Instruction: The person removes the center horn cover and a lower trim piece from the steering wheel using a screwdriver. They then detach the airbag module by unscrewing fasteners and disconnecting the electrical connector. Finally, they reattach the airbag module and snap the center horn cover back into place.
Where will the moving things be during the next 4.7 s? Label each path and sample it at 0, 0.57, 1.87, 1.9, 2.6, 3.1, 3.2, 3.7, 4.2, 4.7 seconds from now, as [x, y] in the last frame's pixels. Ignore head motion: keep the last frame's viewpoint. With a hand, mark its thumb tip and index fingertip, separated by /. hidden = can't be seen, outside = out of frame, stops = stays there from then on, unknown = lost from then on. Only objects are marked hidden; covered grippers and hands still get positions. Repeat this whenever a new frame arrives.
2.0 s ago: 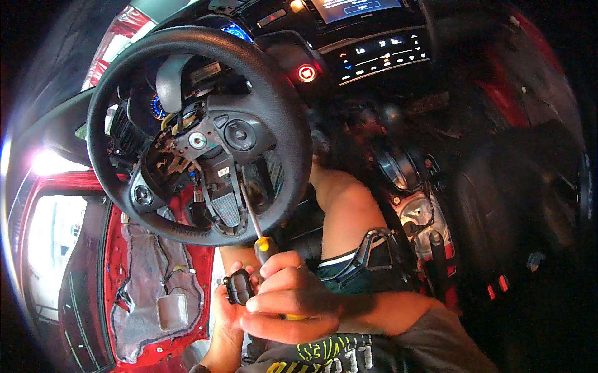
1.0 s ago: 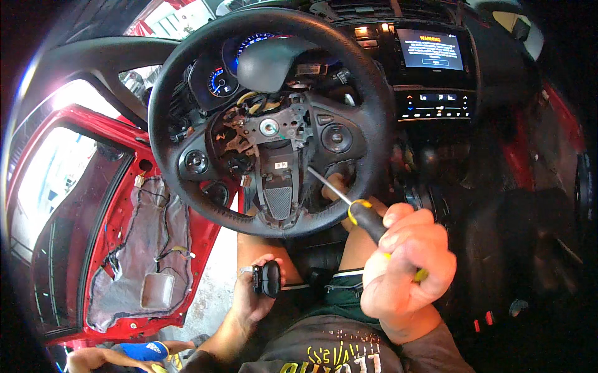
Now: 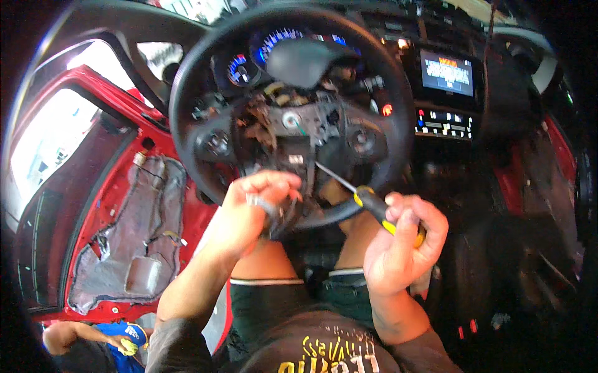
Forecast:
yellow and black screwdriver: [364, 197] [362, 195] [320, 283] [320, 282] [303, 268] [269, 242] [269, 243] [272, 244] [340, 305] [404, 310]
black steering wheel switch module: [278, 214] [312, 259] [298, 306] [297, 305] [283, 295] [257, 269] [257, 271] [258, 272] [308, 325] [391, 345]
left hand: [285, 194]/[297, 193] [312, 251]/[318, 249] [303, 284]/[320, 270] [303, 283]/[320, 271] [287, 271]/[293, 272] [252, 248]/[260, 244] [253, 248]/[260, 244] [254, 250]/[262, 247] [327, 308]/[337, 309] [399, 326]/[405, 321]
right hand: [401, 210]/[411, 204] [414, 199]/[417, 177] [362, 276]/[359, 269] [359, 277]/[355, 270] [375, 267]/[365, 262] [376, 281]/[374, 269] [378, 283]/[373, 268] [427, 260]/[426, 245] [344, 341]/[357, 312] [382, 365]/[391, 349]

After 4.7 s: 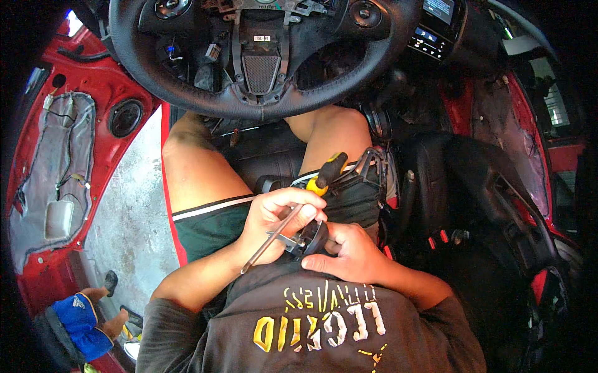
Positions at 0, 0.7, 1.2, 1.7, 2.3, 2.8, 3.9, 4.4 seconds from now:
yellow and black screwdriver: [316, 186] [337, 192] [348, 193] [332, 188] [234, 176] [293, 201] [385, 220] [393, 208]
black steering wheel switch module: [311, 239] [335, 236] [351, 228] [376, 229] [365, 227] stops
left hand: [313, 209]/[320, 203] [306, 192]/[333, 187] [303, 179]/[338, 186] [282, 171]/[315, 178] [186, 178]/[217, 177] [332, 234]/[314, 231] [273, 208]/[275, 191] [225, 194]/[231, 184]
right hand: [304, 266]/[314, 246] [332, 264]/[337, 238] [367, 246]/[368, 222] [375, 243]/[390, 219] [389, 233]/[393, 219] [300, 197]/[281, 213] [376, 236]/[393, 228] [382, 220]/[397, 218]

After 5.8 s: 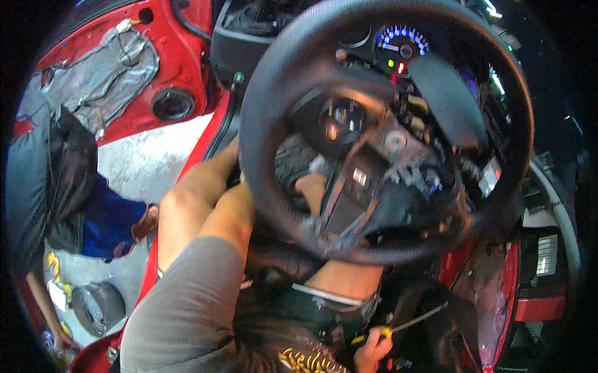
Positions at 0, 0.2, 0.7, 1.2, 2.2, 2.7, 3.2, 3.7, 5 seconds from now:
yellow and black screwdriver: [385, 333] [369, 334] [354, 327] [345, 312] [348, 303] [344, 296] [329, 288] [314, 280] [305, 253]
left hand: [256, 167]/[250, 166] [248, 174]/[242, 174] [239, 172]/[234, 172] [236, 171]/[232, 172] [250, 156]/[248, 155] [263, 157]/[264, 158] [270, 163]/[270, 165] [258, 134]/[260, 143] [259, 259]/[297, 199]
right hand: [374, 329]/[371, 329] [356, 330]/[354, 332] [338, 327]/[346, 324] [324, 314]/[332, 312] [338, 306]/[344, 307] [333, 292]/[338, 293] [328, 290]/[334, 292] [301, 285]/[308, 290] [327, 241]/[294, 196]

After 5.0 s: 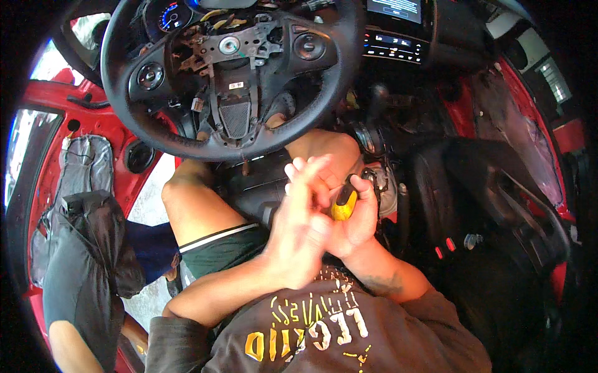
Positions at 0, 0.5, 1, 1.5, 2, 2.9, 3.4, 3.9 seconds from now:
yellow and black screwdriver: [347, 194] [346, 197] [323, 202] [333, 193] [328, 220] [381, 247] [334, 253] [337, 251]
silver V-shaped steering wheel trim: [372, 179] [372, 179] [372, 179] [372, 179] [369, 171] [361, 141] [86, 195] [41, 223]
left hand: [316, 215]/[314, 159] [304, 199]/[307, 170] [290, 215]/[304, 202] [267, 170]/[275, 161] [362, 172]/[362, 159] [220, 119]/[235, 108] [43, 278]/[41, 258] [47, 316]/[42, 298]
right hand: [357, 175]/[311, 158] [362, 175]/[321, 155] [339, 189]/[298, 173] [329, 194]/[309, 208] [330, 244]/[322, 260] [339, 259]/[355, 252] [337, 262]/[362, 254] [394, 209]/[388, 232]

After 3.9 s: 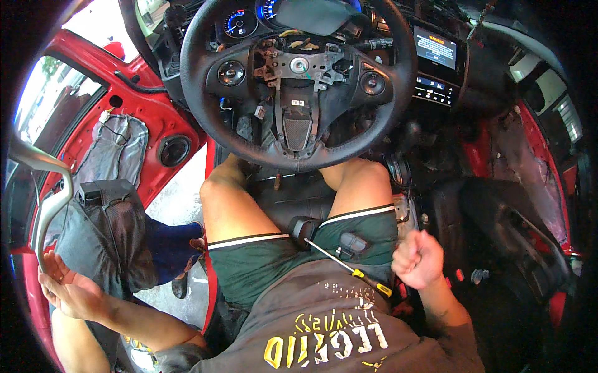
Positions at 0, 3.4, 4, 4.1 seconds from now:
black steering wheel switch module: [352, 243] [499, 260] [480, 269] [477, 272]
left hand: [45, 277]/[44, 259] [48, 197]/[47, 189] [39, 206]/[39, 199] [39, 205]/[39, 199]
right hand: [420, 233]/[412, 254] [484, 267]/[488, 268] [469, 278]/[477, 264] [471, 280]/[478, 266]

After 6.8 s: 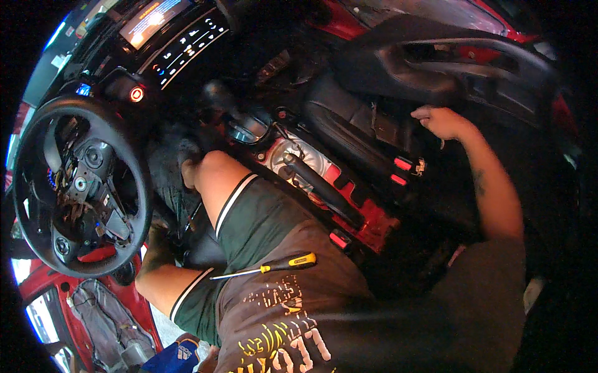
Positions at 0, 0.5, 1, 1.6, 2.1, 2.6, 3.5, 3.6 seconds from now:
black steering wheel switch module: [423, 160] [419, 162] [417, 158] [397, 118] [386, 120] [386, 120] hidden hidden
right hand: [424, 123]/[415, 115] [428, 169]/[423, 158] [428, 167]/[418, 160] [392, 126]/[394, 110] [426, 160]/[423, 159] [427, 128]/[430, 123] [365, 115]/[359, 85] [332, 140]/[321, 103]

